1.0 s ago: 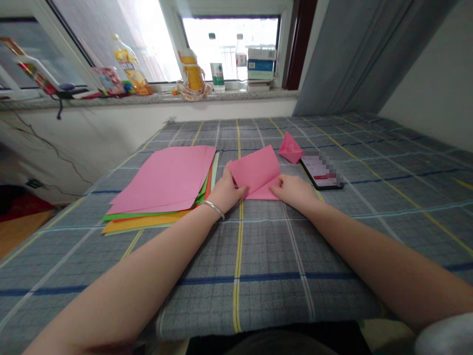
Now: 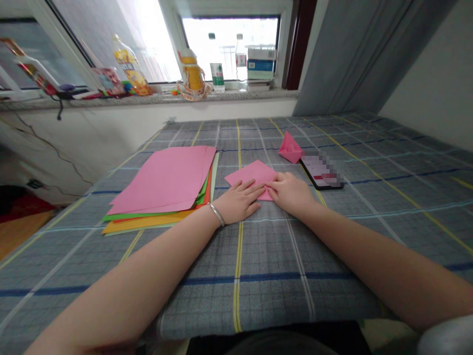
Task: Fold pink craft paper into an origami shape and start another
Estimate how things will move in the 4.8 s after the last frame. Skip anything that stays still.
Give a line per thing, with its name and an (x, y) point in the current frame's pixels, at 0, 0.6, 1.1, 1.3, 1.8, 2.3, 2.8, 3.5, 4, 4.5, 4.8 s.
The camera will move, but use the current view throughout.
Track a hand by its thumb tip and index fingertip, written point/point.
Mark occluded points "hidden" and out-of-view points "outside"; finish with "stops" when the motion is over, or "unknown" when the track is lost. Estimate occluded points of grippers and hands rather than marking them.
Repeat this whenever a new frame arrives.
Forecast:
left hand: (260, 206)/(266, 190) (247, 212)/(255, 198) unknown
right hand: (269, 188)/(268, 190) (264, 193)/(270, 191) (263, 194)/(270, 191) (264, 192)/(270, 190) (270, 200)/(270, 187) (282, 203)/(276, 185) (285, 203)/(286, 177) (290, 203)/(279, 175) (278, 193)/(274, 171) (272, 201)/(267, 198) (269, 197)/(269, 197)

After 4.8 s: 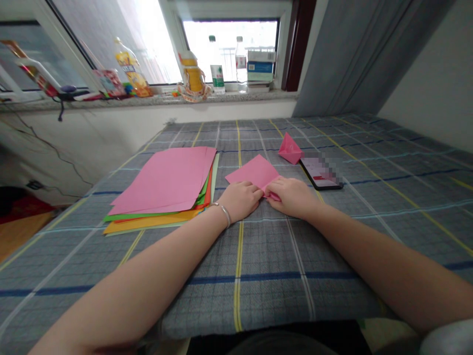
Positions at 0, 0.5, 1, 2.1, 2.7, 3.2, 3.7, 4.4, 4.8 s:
left hand: (260, 201)/(260, 197) (264, 197)/(258, 199) (263, 194)/(257, 196) (260, 192)/(255, 197) (261, 194)/(258, 195) (265, 193)/(262, 193) (257, 191)/(256, 192) (253, 193)/(251, 194) (259, 196)/(254, 194)
right hand: (270, 197)/(269, 197) (271, 194)/(272, 195) (280, 190)/(281, 192) (303, 189)/(299, 190) (280, 189)/(281, 191) (269, 194)/(271, 195) (278, 191)/(277, 191) (286, 187)/(286, 187) (281, 191)/(280, 193)

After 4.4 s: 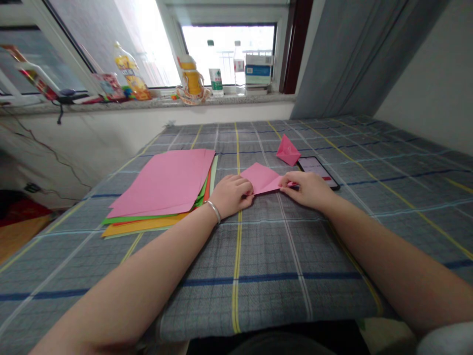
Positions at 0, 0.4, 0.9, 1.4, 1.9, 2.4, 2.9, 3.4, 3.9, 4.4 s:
partly folded pink paper sheet: (261, 179) (261, 179) (261, 179) (259, 179) (258, 179) (254, 177) (246, 157) (260, 165) (265, 179) (266, 193)
left hand: (251, 195)/(249, 196) (257, 198)/(251, 195) (255, 196)/(249, 195) (258, 196)/(259, 193) (249, 195)/(251, 193) (247, 189)/(249, 188) (241, 169)/(245, 171) (245, 170)/(252, 170) (246, 178)/(244, 176) (236, 185)/(226, 166)
right hand: (283, 188)/(283, 189) (278, 193)/(278, 194) (282, 190)/(282, 190) (280, 193)/(279, 194) (289, 191)/(288, 192) (286, 187)/(288, 189) (275, 187)/(276, 170) (276, 178)/(273, 175) (283, 179)/(283, 178) (284, 188)/(284, 187)

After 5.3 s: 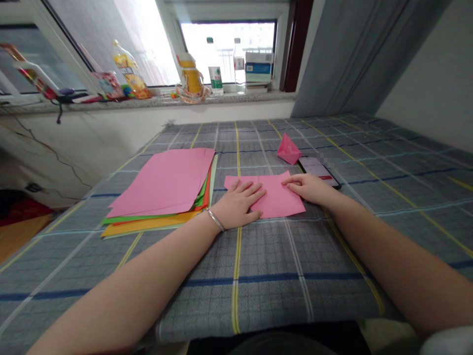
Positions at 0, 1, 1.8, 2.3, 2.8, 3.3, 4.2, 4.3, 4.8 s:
left hand: (263, 215)/(267, 192) (252, 212)/(264, 190) (252, 209)/(263, 188) (259, 204)/(258, 183) (256, 205)/(258, 185) (256, 206)/(259, 188) (261, 203)/(262, 191) stops
right hand: (288, 185)/(281, 186) (288, 201)/(284, 204) (276, 192)/(288, 197) (272, 192)/(277, 195) stops

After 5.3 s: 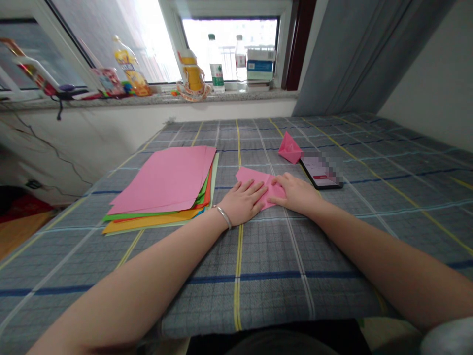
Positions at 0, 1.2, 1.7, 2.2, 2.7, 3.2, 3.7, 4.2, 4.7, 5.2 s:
partly folded pink paper sheet: (267, 190) (268, 191) (268, 191) (267, 191) (267, 190) (265, 188) (265, 183) (266, 181) (267, 180) (265, 177)
right hand: (268, 200)/(274, 185) (282, 200)/(290, 190) (292, 198)/(299, 192) (299, 198)/(305, 195) (301, 195)/(296, 199) (274, 208)/(270, 203) (270, 194)/(270, 196) (274, 191)/(271, 195) (283, 186)/(280, 189) (291, 182)/(290, 183)

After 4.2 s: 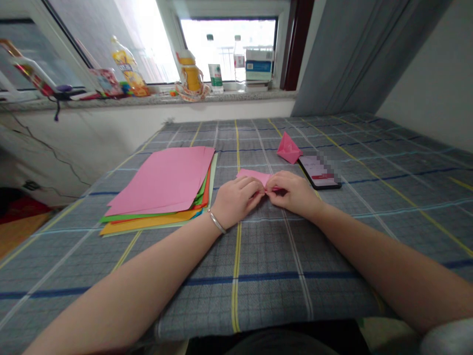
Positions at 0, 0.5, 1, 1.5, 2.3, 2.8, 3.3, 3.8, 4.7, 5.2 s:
partly folded pink paper sheet: (264, 181) (265, 181) (263, 178) (263, 175) (261, 178) (263, 180) (263, 182) (264, 185) (266, 181) (265, 193)
left hand: (264, 194)/(260, 194) (258, 187)/(256, 189) (249, 179)/(247, 182) (240, 172)/(238, 175) (255, 184)/(253, 186) (265, 195)/(262, 195) (264, 198)/(258, 198) (257, 192)/(258, 184) (240, 180)/(243, 168) (241, 189)/(247, 183)
right hand: (272, 192)/(269, 195) (281, 187)/(278, 189) (289, 182)/(288, 184) (298, 177)/(296, 179) (268, 191)/(269, 186) (266, 190)/(266, 192) (268, 192)/(267, 195) (269, 189)/(270, 192) (283, 175)/(283, 168) (280, 185)/(277, 180)

